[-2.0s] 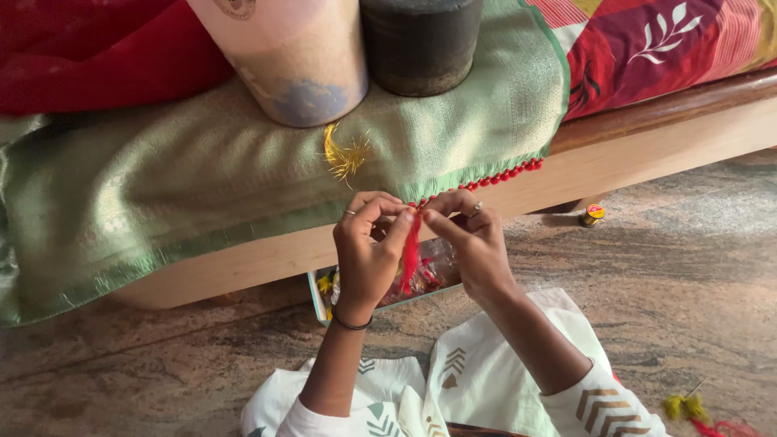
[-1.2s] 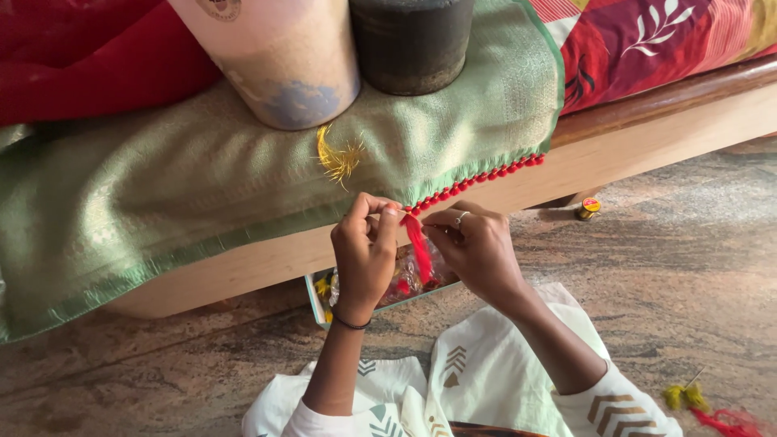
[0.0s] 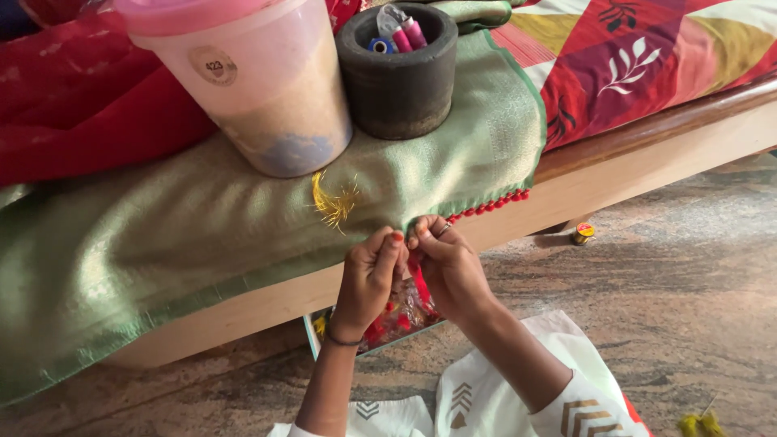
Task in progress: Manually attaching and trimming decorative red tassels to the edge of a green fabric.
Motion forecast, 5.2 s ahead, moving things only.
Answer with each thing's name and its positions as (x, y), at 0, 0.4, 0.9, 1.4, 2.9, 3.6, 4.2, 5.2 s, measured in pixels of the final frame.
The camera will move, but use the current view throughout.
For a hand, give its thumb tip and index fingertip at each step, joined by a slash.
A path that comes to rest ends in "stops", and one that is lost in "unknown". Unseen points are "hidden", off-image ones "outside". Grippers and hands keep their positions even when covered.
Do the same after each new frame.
black-handled scissors: hidden hidden outside (578, 409) (546, 332) (560, 283) (558, 274) (530, 266)
red tassel thread bundle: (419, 277) (418, 278) (434, 255) (426, 278) (414, 269) (417, 291) (420, 307) (415, 315)
left hand: (397, 236)/(401, 261) (377, 237)/(398, 253) (425, 242)/(405, 245) (389, 254)/(391, 258) (386, 253)/(380, 239) (395, 248)/(408, 254) (400, 263)/(412, 258) (400, 269)/(411, 265)
right hand: (423, 229)/(421, 229) (428, 234)/(422, 235) outside (565, 435)/outside (557, 361)/(571, 366) (573, 320)/(555, 260) (567, 311)/(547, 251) (548, 298)/(548, 260)

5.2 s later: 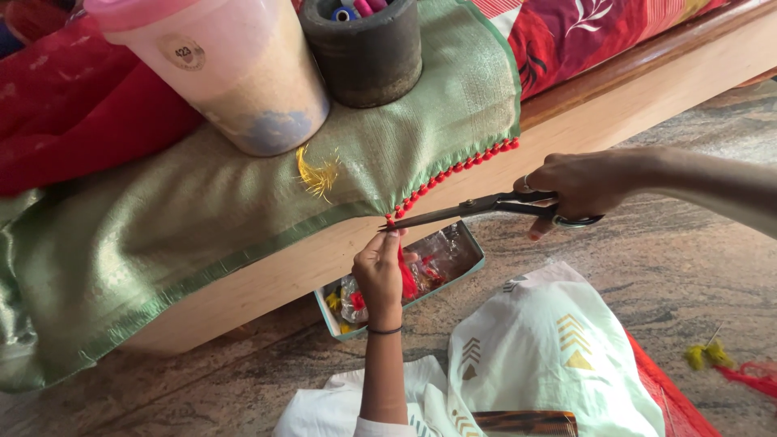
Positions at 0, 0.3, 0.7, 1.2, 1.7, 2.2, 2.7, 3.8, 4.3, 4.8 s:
black-handled scissors: (500, 204) (502, 209) (569, 296) (555, 395) stops
red tassel thread bundle: (406, 269) (410, 273) (406, 269) (411, 274) (503, 319) (505, 325) stops
left hand: (392, 233)/(402, 229) (396, 229)/(405, 231) (388, 239)/(399, 236) (395, 255)/(407, 249) (381, 269)/(384, 267) (380, 250)/(368, 249) (354, 226)/(380, 212) (399, 214)/(406, 209) (338, 223)/(395, 187) (371, 212)/(411, 193)
right hand: (531, 241)/(530, 206) (535, 244)/(542, 214) (573, 333)/(583, 316) (491, 353)/(475, 307) (537, 328)/(540, 329) (492, 259)/(492, 242) (456, 190)/(444, 192) (477, 199)/(481, 191) (484, 201)/(480, 196) (589, 344)/(594, 342)

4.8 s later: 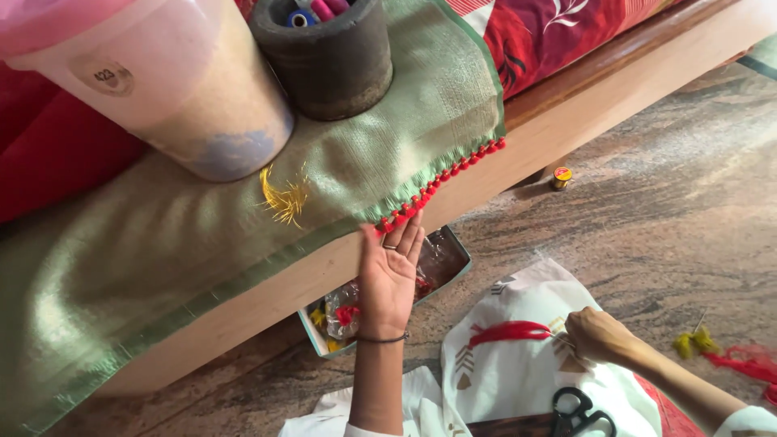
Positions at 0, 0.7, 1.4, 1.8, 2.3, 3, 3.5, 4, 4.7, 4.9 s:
red tassel thread bundle: (510, 331) (414, 285) (388, 284) (376, 294) (384, 273) (378, 282) (386, 296) (390, 280) (382, 282) (381, 281)
left hand: (345, 233)/(387, 209) (339, 252)/(339, 243) (350, 243)/(353, 236) (349, 244)/(353, 239) (353, 243)/(355, 243) (352, 241)/(356, 238) (347, 240)/(357, 240) (348, 241)/(359, 234) (346, 242)/(355, 252) (344, 243)/(354, 242)
right hand: (581, 344)/(586, 341) (451, 266)/(431, 266) (376, 255)/(374, 249) (372, 251)/(374, 252) (371, 251)/(373, 249) (370, 248)/(373, 249) (371, 254)/(368, 250) (374, 252)/(373, 250) (370, 252)/(370, 252) (366, 249)/(366, 249)

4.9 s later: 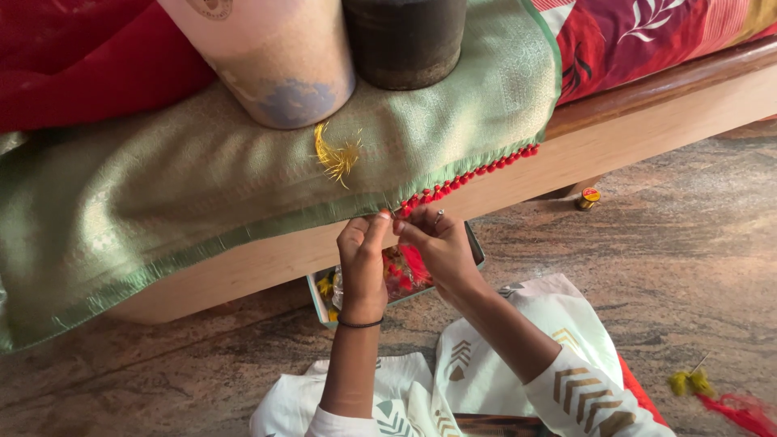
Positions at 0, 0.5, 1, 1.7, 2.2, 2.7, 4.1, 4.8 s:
red tassel thread bundle: (412, 259) (415, 261) (406, 234) (405, 253) (413, 249) (398, 214) (410, 277) (399, 240)
left hand: (380, 215)/(390, 216) (383, 214)/(393, 211) (401, 221)/(393, 196) (385, 216)/(399, 212) (389, 219)/(401, 211) (381, 224)/(403, 209) (388, 224)/(375, 223) (393, 232)/(380, 240)
right hand: (399, 225)/(399, 225) (396, 203)/(399, 192) (405, 209)/(403, 201) (385, 188)/(382, 189) (385, 178)/(382, 179) (421, 83)/(411, 86) (443, 339)/(443, 343) (399, 215)/(391, 226)

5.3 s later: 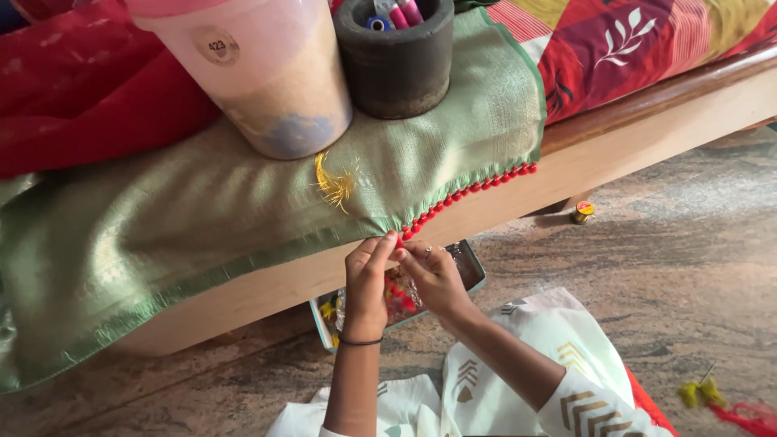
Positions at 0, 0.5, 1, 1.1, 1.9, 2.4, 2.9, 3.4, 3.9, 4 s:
brown comb: hidden (488, 429) (453, 257) (451, 243) (455, 260) (474, 263) (471, 294) (489, 418) stops
red tassel thread bundle: (397, 261) (399, 262) (396, 275) (397, 274) (401, 262) (401, 274) (408, 270) (402, 279) (401, 267) (407, 273)
left hand: (389, 239)/(399, 242) (384, 238)/(397, 245) (386, 234)/(394, 241) (385, 234)/(394, 238) (389, 234)/(397, 240) (393, 237)/(394, 235) (397, 236)/(403, 252) (398, 255)/(409, 256) (399, 271)/(403, 265) (399, 263)/(388, 242)
right hand: (400, 253)/(391, 252) (487, 405)/(488, 405) (458, 270)/(441, 246) (441, 262)/(413, 246) (464, 268)/(436, 251) (438, 244)/(425, 246) (449, 281)/(438, 279) (454, 305)/(450, 312) (397, 240)/(388, 246) (400, 244)/(392, 249)

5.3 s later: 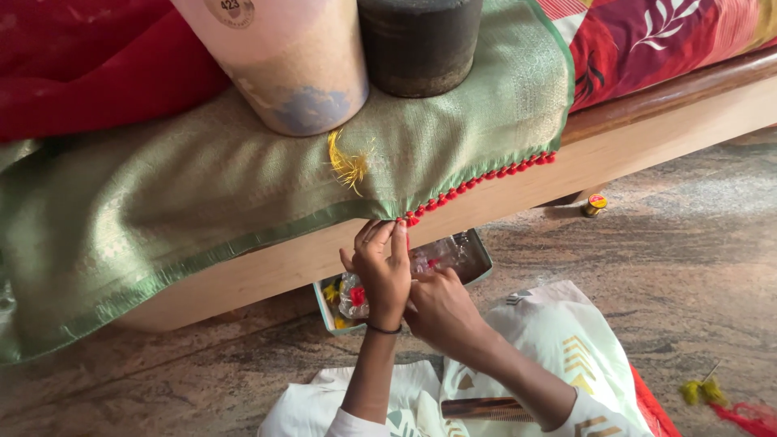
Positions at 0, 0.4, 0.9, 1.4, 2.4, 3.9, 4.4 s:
red tassel thread bundle: (408, 251) (410, 260) (409, 260) (408, 278) (407, 276) (406, 251) (410, 250)
right hand: (410, 310)/(417, 310) (414, 324)/(415, 317) (428, 281)/(433, 287) (390, 191)/(377, 136) (380, 145)/(383, 139) (487, 421)/(481, 404) unknown

